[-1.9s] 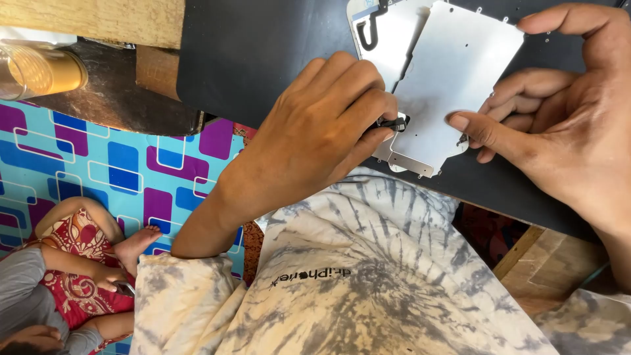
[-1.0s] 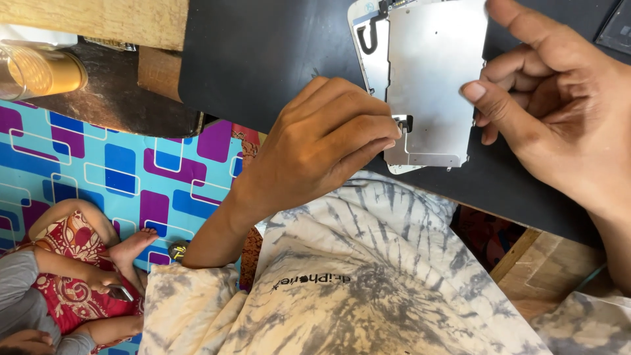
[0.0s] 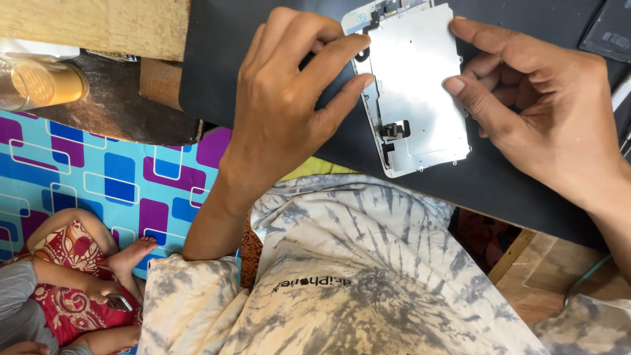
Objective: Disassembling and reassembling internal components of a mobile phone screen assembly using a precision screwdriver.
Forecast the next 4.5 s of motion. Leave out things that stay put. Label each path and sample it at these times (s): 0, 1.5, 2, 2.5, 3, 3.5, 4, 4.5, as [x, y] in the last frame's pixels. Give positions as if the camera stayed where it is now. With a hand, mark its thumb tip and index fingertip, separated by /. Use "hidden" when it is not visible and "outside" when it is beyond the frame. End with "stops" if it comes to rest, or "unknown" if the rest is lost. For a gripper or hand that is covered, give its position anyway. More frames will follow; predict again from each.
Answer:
silver metal screen backplate: [419, 89] [409, 84] stops
left hand: [372, 71]/[365, 45] [376, 74]/[361, 33] [382, 72]/[352, 35] [383, 70]/[350, 35] [385, 71]/[357, 27] [392, 73]/[383, 51] [393, 72]/[383, 51] [398, 78]/[385, 46]
right hand: [457, 87]/[458, 30] [452, 129]/[455, 71] [444, 160]/[428, 146] [442, 162]/[420, 157] [449, 159]/[451, 138] [449, 146]/[452, 128] [446, 154]/[429, 143] [446, 163]/[426, 147]

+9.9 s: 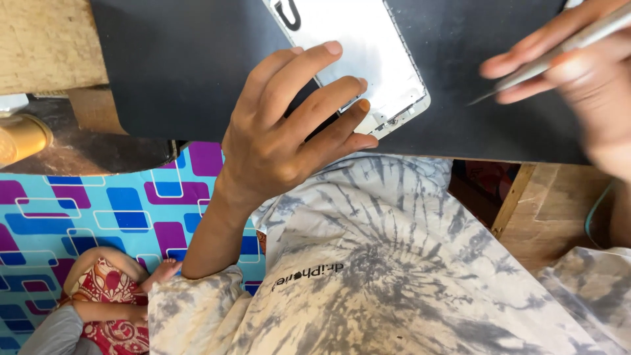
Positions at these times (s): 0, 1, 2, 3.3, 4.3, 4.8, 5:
silver metal screen backplate: [355, 49] [353, 54] [352, 52] [350, 46] [349, 41] [340, 48] [339, 48]
white phone screen assembly: [352, 48] [351, 53] [350, 51] [348, 44] [345, 39] [337, 45] [336, 46]
blue-capped precision screwdriver: [582, 41] [552, 50] [437, 103] [442, 90] outside outside outside
left hand: [384, 120]/[363, 106] [383, 115]/[361, 102] [384, 134]/[365, 100] [379, 162]/[365, 109] [385, 175]/[366, 93] [400, 176]/[395, 72] [399, 174]/[395, 73]
right hand: [531, 65]/[508, 63] [524, 76]/[522, 55] [430, 102]/[411, 89] [414, 117]/[414, 25] outside outside outside

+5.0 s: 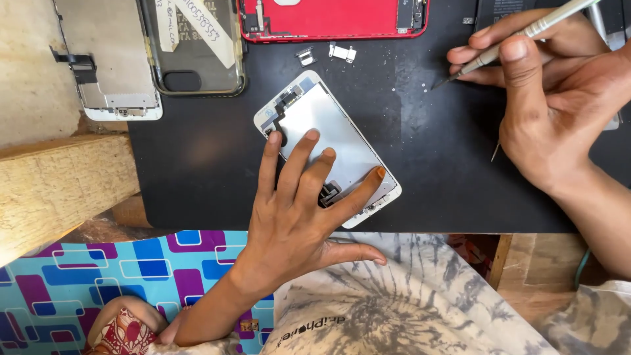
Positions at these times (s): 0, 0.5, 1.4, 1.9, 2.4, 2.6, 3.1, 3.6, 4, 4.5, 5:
blue-capped precision screwdriver: [527, 35] [532, 36] [514, 45] [522, 77] [481, 99] [468, 97] [467, 100] [466, 103] [467, 103] [473, 96] [472, 96]
right hand: [508, 37]/[500, 35] [513, 37]/[494, 44] [511, 36]/[493, 51] [514, 80]/[496, 74] [457, 114]/[541, 55] [453, 107]/[528, 44] [443, 109]/[438, 116] [444, 112]/[438, 120] [445, 112]/[439, 122] [453, 102]/[447, 114] [453, 101]/[446, 112]

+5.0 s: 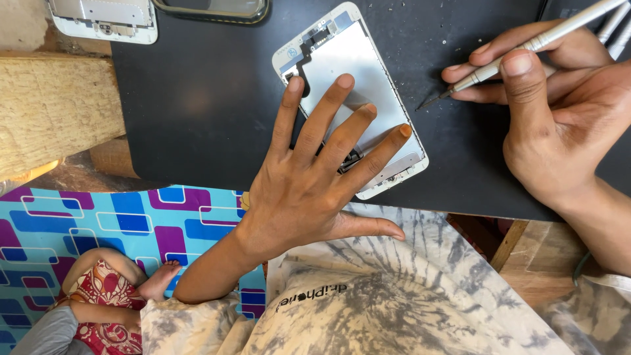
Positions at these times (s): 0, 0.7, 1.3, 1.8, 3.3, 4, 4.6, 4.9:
blue-capped precision screwdriver: [530, 45] [533, 45] [532, 47] [526, 52] [514, 63] [512, 73] [504, 73] [504, 71]
left hand: [409, 232]/[406, 131] [411, 233]/[405, 130] [410, 230]/[405, 128] [411, 233]/[406, 129] [415, 231]/[410, 128] [417, 224]/[415, 126] stops
right hand: [510, 49]/[491, 67] [508, 51]/[496, 61] [510, 52]/[496, 58] [501, 58]/[488, 70] [509, 61]/[537, 28] [478, 89]/[497, 76] [472, 90]/[495, 64] [472, 89]/[500, 67]

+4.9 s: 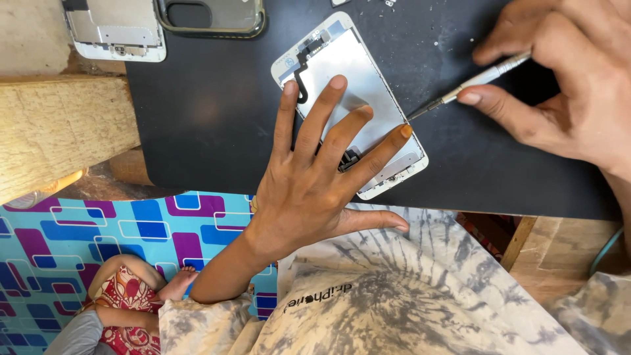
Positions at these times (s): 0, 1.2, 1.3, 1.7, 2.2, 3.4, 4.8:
blue-capped precision screwdriver: [498, 70] [503, 73] [502, 74] [515, 74] [563, 88] outside outside
left hand: [416, 224]/[407, 129] [415, 226]/[410, 129] [417, 226]/[410, 130] [417, 227]/[409, 130] [419, 233]/[383, 113] stops
right hand: [467, 88]/[494, 66] [461, 83]/[497, 72] [463, 87]/[494, 75] [503, 88]/[511, 73] [530, 114]/[547, 88] outside outside

